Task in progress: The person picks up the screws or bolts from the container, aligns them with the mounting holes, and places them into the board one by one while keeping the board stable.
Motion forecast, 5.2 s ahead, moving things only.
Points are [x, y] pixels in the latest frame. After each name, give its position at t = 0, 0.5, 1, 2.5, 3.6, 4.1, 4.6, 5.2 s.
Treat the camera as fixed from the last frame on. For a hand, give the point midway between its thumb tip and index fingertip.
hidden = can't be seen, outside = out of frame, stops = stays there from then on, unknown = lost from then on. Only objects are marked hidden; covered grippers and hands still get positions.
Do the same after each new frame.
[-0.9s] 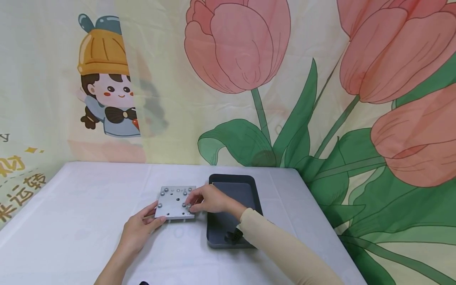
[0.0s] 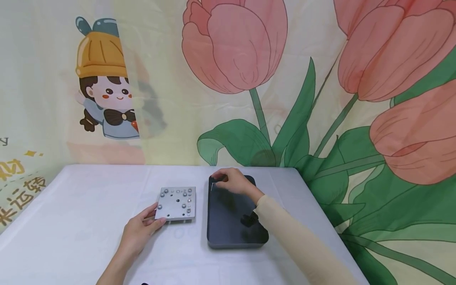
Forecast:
silver bolt: [212, 187] [212, 187] [213, 190] [218, 193] [193, 192] [187, 198] [183, 209] [183, 212]
right hand: [212, 181] [213, 184] [211, 187] [215, 189] [191, 190] [184, 198] [182, 207] [180, 211]

